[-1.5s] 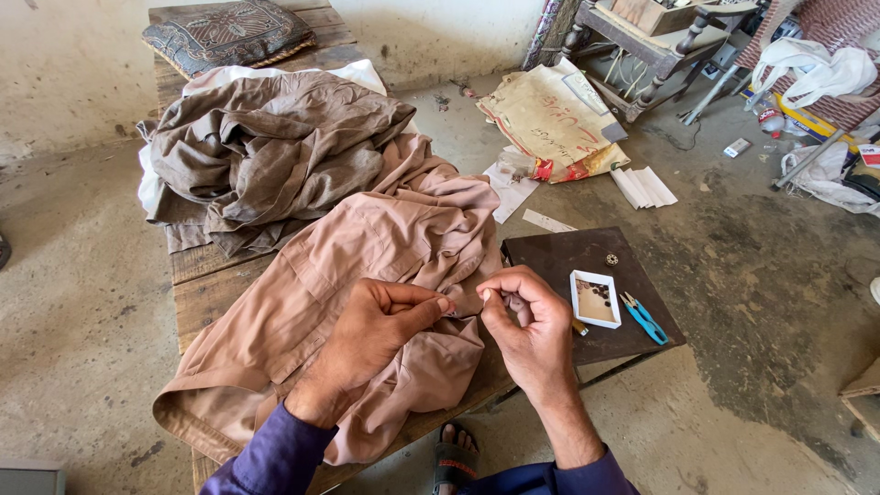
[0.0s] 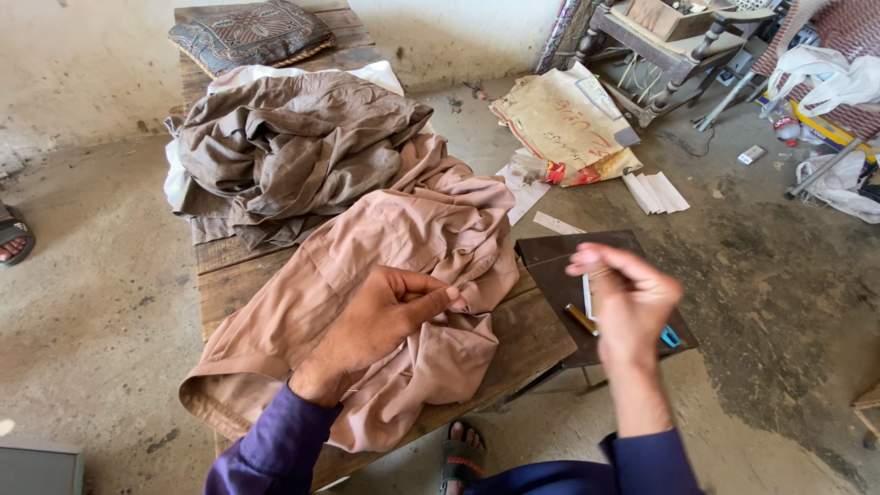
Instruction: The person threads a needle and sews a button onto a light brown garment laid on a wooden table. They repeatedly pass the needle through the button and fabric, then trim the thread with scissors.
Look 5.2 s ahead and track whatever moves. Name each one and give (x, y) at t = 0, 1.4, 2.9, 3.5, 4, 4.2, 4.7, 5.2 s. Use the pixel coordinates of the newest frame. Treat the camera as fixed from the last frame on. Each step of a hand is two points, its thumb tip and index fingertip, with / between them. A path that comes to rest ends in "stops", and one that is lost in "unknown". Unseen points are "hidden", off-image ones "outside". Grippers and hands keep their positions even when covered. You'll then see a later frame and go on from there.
light pinkish-brown shirt: (390, 279) (356, 293) (356, 293) (356, 293) (356, 293) (356, 293) (356, 293) (367, 293)
sewing needle with thread: (572, 264) (734, 390) (432, 312) (422, 297) (404, 271) (415, 278) (411, 302) (418, 317)
left hand: (451, 295)/(461, 304) (372, 298)/(364, 300) (370, 284)/(374, 265) (415, 286)/(424, 279) (391, 275)/(399, 264) (409, 289)/(415, 274) (395, 309)/(400, 295) (349, 341)/(330, 324)
right hand: (587, 251)/(588, 247) (724, 386)/(738, 400) (443, 316)/(440, 307) (429, 318)/(423, 305) (461, 332)/(455, 304) (472, 282)/(464, 264) (420, 316)/(415, 300) (429, 310)/(423, 307)

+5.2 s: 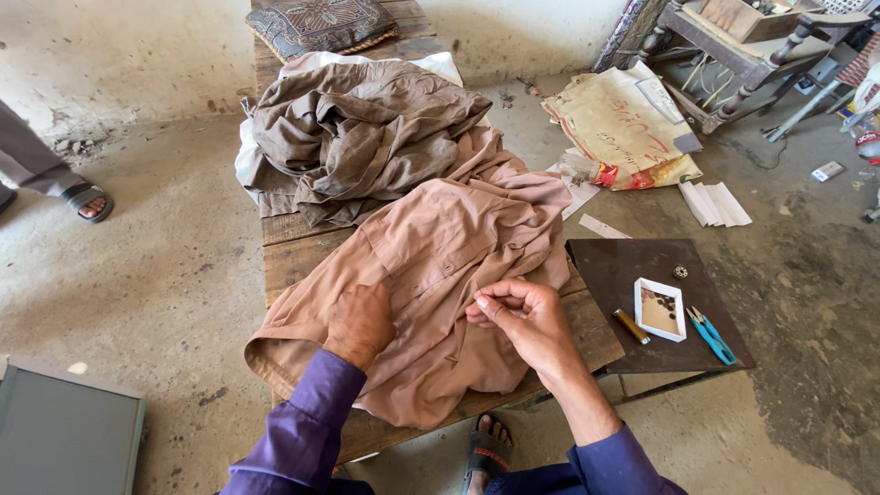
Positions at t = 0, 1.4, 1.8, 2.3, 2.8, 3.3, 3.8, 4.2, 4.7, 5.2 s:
light pinkish-brown shirt: (429, 275) (423, 255) (426, 247) (440, 228) (453, 191) (461, 212) (482, 218) stops
sewing needle with thread: (470, 304) (457, 316) (462, 337) (473, 328) (485, 277) (591, 252) (735, 275) (775, 295) hidden hidden
left hand: (397, 322)/(381, 303) (432, 304)/(425, 311) (458, 292)/(449, 277) (450, 293)/(450, 265) (457, 295)/(459, 248) (456, 290)/(458, 285) (451, 284)/(454, 286) (451, 285)/(454, 289) (453, 291)/(456, 294) (454, 292)/(457, 296)
right hand: (482, 299)/(475, 295) (460, 322)/(459, 310) (464, 344)/(466, 337) (481, 333)/(478, 326) (492, 282)/(494, 270) (589, 265)/(594, 252) (742, 278)/(740, 266) (792, 293)/(782, 279) (658, 300)/(657, 291) (652, 298)/(647, 286)

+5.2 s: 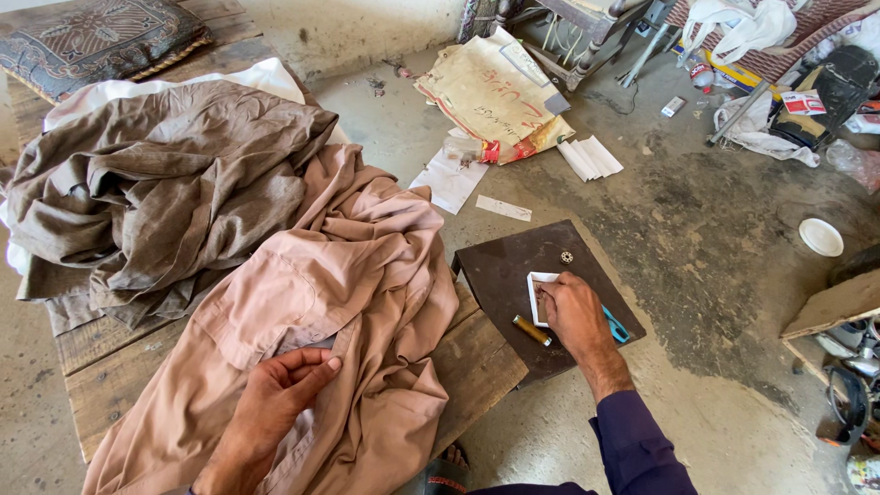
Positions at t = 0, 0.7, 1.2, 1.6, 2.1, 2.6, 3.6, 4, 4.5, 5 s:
light pinkish-brown shirt: (311, 319) (308, 320) (303, 320) (287, 333) (283, 339) stops
sewing needle with thread: hidden hidden hidden hidden (345, 354) (363, 351) (347, 363) (339, 365) hidden hidden
small beige button: hidden hidden (541, 281) (473, 318) (337, 362) (339, 366) (333, 370) stops
right hand: (547, 298)/(541, 286) (546, 297)/(551, 293) (548, 284)/(543, 282) (482, 317)/(475, 323) (340, 359)/(336, 360) (345, 364)/(343, 362) (336, 374)/(336, 358) (333, 379)/(326, 357) stops

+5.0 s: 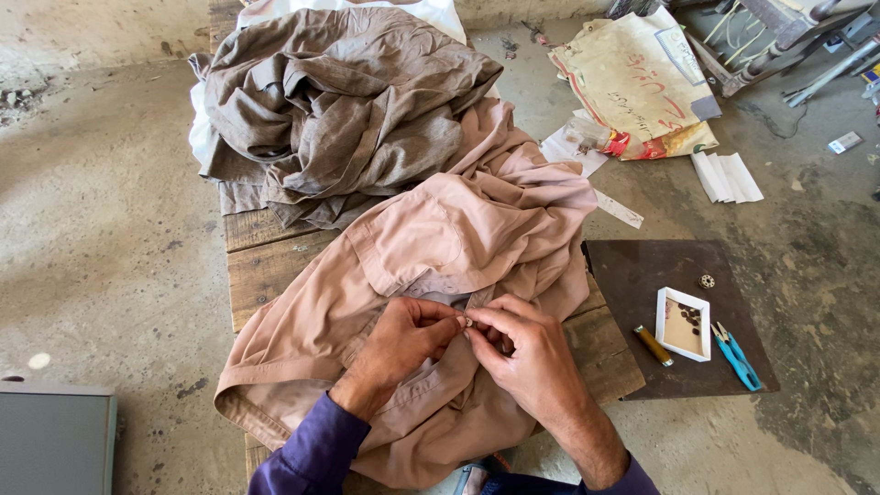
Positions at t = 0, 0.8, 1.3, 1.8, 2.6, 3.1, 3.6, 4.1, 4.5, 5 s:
sewing needle with thread: hidden hidden hidden (476, 321) (497, 308) (480, 313) (476, 313) stops
left hand: (461, 323)/(467, 332) (459, 324)/(465, 324) (461, 324)/(472, 321) (466, 317)/(474, 322) (464, 313)/(470, 321) (463, 311)/(471, 317) (463, 312)/(471, 318) (463, 312)/(469, 312) stops
right hand: (469, 335)/(468, 311) (475, 334)/(474, 316) (476, 329)/(481, 318) (481, 336)/(481, 319) (501, 316)/(501, 292) (488, 317)/(486, 300) (489, 314)/(488, 299) (482, 319)/(480, 302) (487, 317)/(489, 301) (481, 321)/(486, 311)

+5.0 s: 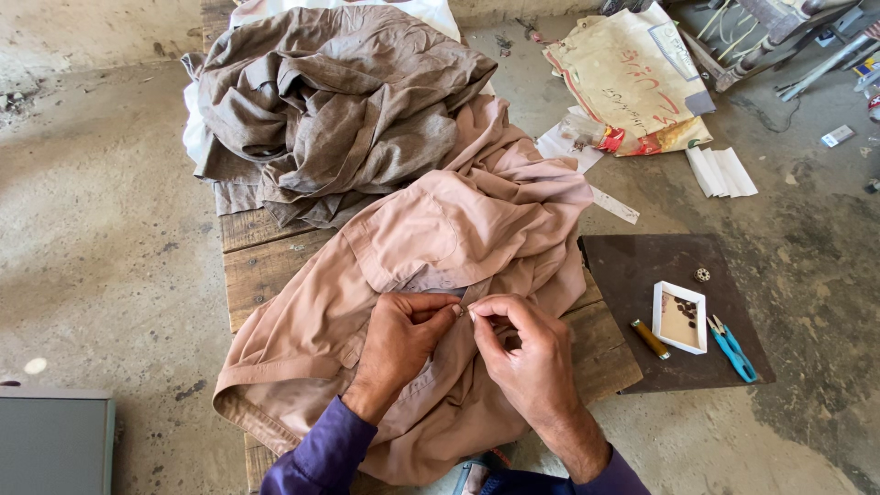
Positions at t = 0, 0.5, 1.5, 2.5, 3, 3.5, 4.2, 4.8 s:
light pinkish-brown shirt: (419, 275) (420, 276) (418, 276) (420, 277) (418, 279) (416, 286) (417, 287) (420, 297)
sewing needle with thread: (466, 309) (465, 311) (466, 312) (465, 318) (487, 288) (458, 304) (460, 302) (499, 262)
left hand: (455, 310)/(462, 304) (455, 310)/(460, 302) (455, 311)/(459, 300) (459, 316)/(465, 308) (460, 322)/(462, 306) (459, 355)/(463, 315) (465, 358)/(467, 315) (489, 380)/(495, 347)
right hand: (476, 317)/(481, 306) (474, 319)/(480, 308) (475, 317)/(479, 310) (470, 322)/(472, 316) (497, 299)/(492, 288) (464, 311)/(457, 302) (459, 302)/(462, 296) (508, 249)/(504, 248)

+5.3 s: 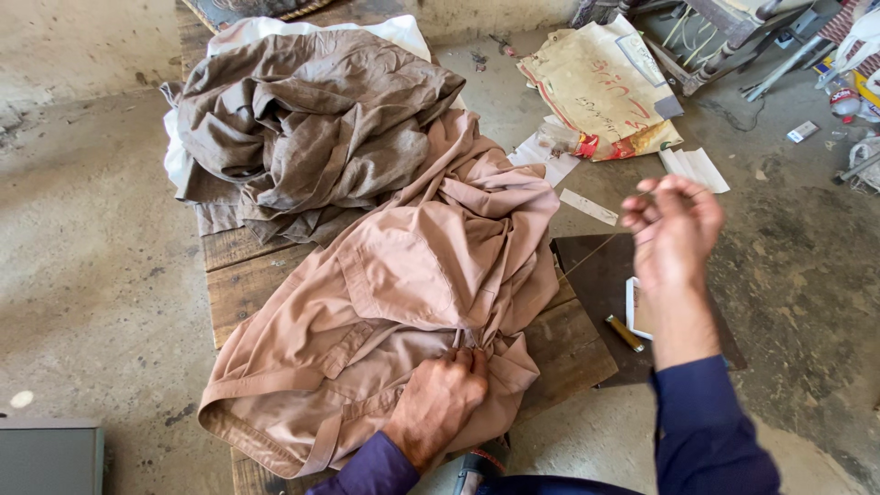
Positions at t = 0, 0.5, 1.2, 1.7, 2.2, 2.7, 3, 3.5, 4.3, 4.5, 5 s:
sewing needle with thread: (638, 197) (749, 16) hidden hidden (505, 33) (540, 34) (591, 65) (589, 215) (481, 314) (477, 321) (468, 331)
left hand: (470, 384)/(472, 356) (476, 386)/(480, 361) (477, 388)/(476, 376) (473, 358)/(473, 352) (468, 347)/(475, 336) (474, 358)/(478, 338) (472, 352)/(477, 340) (470, 351)/(475, 337) (459, 353)/(468, 335) stops
right hand: (662, 180)/(661, 181) outside (856, 48)/(851, 54) (859, 33)/(853, 44) (512, 27)/(506, 23) (570, 20)/(543, 19) (604, 59)/(594, 54) (599, 221)/(597, 201) (481, 338)/(474, 325) (475, 353)/(467, 337) (466, 354)/(466, 338)

